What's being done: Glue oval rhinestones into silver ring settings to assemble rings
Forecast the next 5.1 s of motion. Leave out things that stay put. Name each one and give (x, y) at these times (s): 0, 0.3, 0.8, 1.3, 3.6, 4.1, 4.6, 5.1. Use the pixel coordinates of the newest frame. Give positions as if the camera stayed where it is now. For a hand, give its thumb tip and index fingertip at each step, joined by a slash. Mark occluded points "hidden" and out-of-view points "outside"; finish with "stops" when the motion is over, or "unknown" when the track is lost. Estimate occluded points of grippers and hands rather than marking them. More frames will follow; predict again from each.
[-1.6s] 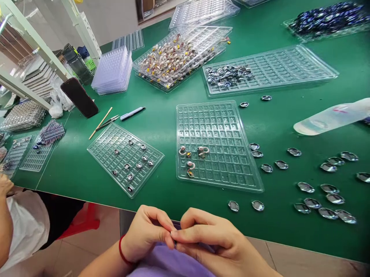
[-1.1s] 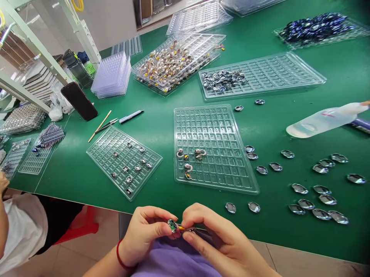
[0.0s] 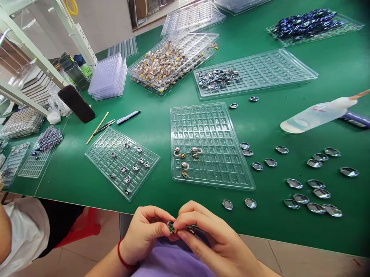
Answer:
silver ring setting: (175, 228) (178, 228) (162, 201) (171, 204) (171, 211) (172, 210) (174, 211) (175, 208)
blue-handled cutting pliers: hidden hidden outside (219, 231) hidden hidden hidden (218, 229)
left hand: (174, 231)/(173, 221) (176, 233)/(172, 221) (167, 213)/(164, 211) (174, 217)/(184, 217) (177, 228)/(182, 223) (178, 227)/(183, 223) (178, 223)/(183, 223) (178, 221)/(182, 222)
right hand: (182, 227)/(175, 233) (185, 226)/(178, 230) outside (217, 245)/(210, 215) unknown

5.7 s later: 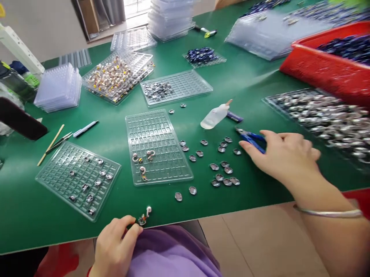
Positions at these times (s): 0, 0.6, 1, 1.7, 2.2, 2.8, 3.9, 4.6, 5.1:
silver ring setting: (145, 215) (143, 226) (149, 229) (151, 230) (157, 237) (155, 239) (168, 239) (141, 191) (141, 191)
oval rhinestone: (178, 196) (178, 196) (178, 196) (178, 196) (178, 196) (178, 196) (178, 196) (173, 219) (146, 224)
left hand: (134, 229)/(140, 229) (139, 227)/(142, 228) (150, 237)/(149, 225) (156, 238)/(153, 224) (154, 234)/(152, 224) (157, 236)/(153, 228) (165, 236)/(166, 232) (172, 222)/(172, 212) (151, 226)/(145, 218)
right hand: (247, 140)/(263, 132) (149, 217)/(146, 223) (154, 228)/(151, 232) (158, 228)/(150, 231) (174, 237)/(162, 250) (167, 240)/(156, 243) (179, 241)/(167, 241) (193, 236)/(176, 228) (252, 143)/(258, 129)

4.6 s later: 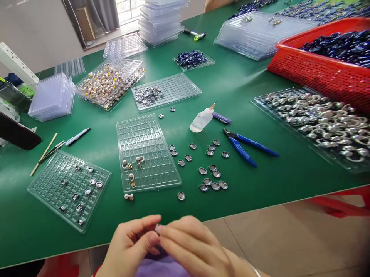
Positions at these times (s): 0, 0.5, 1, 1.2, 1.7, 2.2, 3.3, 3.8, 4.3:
oval rhinestone: (158, 228) (133, 234) (134, 241) (133, 245) (135, 246) (137, 246) (138, 251) (143, 225) (135, 225)
blue-handled cutting pliers: (243, 144) (236, 141) (203, 202) (170, 247) (168, 248) (169, 249) (169, 248) (193, 211) (233, 151)
left hand: (156, 232)/(159, 221) (136, 236)/(132, 228) (134, 242)/(132, 236) (132, 246)/(131, 239) (135, 247)/(132, 239) (137, 250)/(134, 240) (141, 256)/(138, 245) (143, 230)/(146, 224) (120, 204)/(132, 203)
right hand: (174, 247)/(159, 238) (237, 146)/(243, 131) (196, 227)/(183, 202) (178, 250)/(156, 234) (176, 249)/(154, 236) (173, 249)/(154, 238) (178, 242)/(156, 233) unknown

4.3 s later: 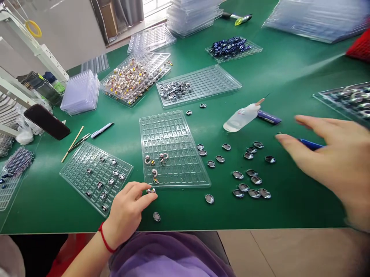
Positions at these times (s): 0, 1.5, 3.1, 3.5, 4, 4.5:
silver ring setting: (151, 190) (141, 228) hidden (147, 223) (149, 232) (154, 232)
translucent needle-tip glue bottle: (240, 118) (184, 230) (209, 213) (179, 221) (172, 221) (175, 217)
left hand: (144, 194)/(156, 195) (141, 231)/(143, 224) unknown

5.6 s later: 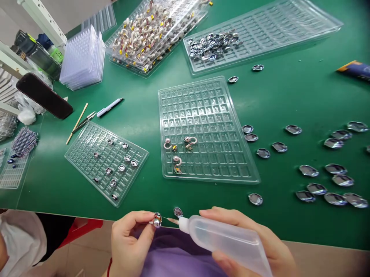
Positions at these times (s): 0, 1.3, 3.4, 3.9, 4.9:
silver ring setting: (156, 221) (156, 221) (153, 223) (162, 230) (179, 246)
oval rhinestone: (178, 212) (178, 212) (178, 212) (179, 219) (181, 234)
translucent needle-tip glue bottle: (225, 242) (225, 241) (347, 88) stops
left hand: (152, 223)/(156, 218) (152, 223)/(156, 218) (155, 221)/(152, 214) (165, 229)/(164, 222) (175, 237)/(182, 233)

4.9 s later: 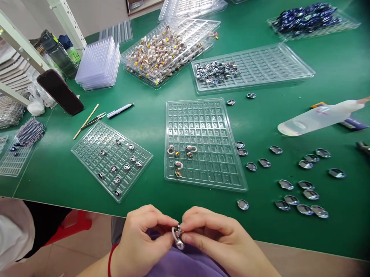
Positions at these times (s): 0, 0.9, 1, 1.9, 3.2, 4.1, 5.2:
silver ring setting: (177, 238) (183, 246) (184, 246) (184, 249) (185, 257) (195, 259) (180, 244)
left hand: (174, 231)/(181, 227) (179, 238)/(188, 234) (179, 237)/(189, 235) (179, 241)/(184, 239) (181, 251)/(185, 243) (196, 266)/(199, 233) (182, 239)/(183, 247)
right hand: (180, 234)/(180, 236) (180, 236)/(186, 241) (180, 240)/(187, 243) (180, 238)/(188, 243) (186, 246)/(168, 234) (195, 253)/(173, 249) (189, 233)/(177, 233)

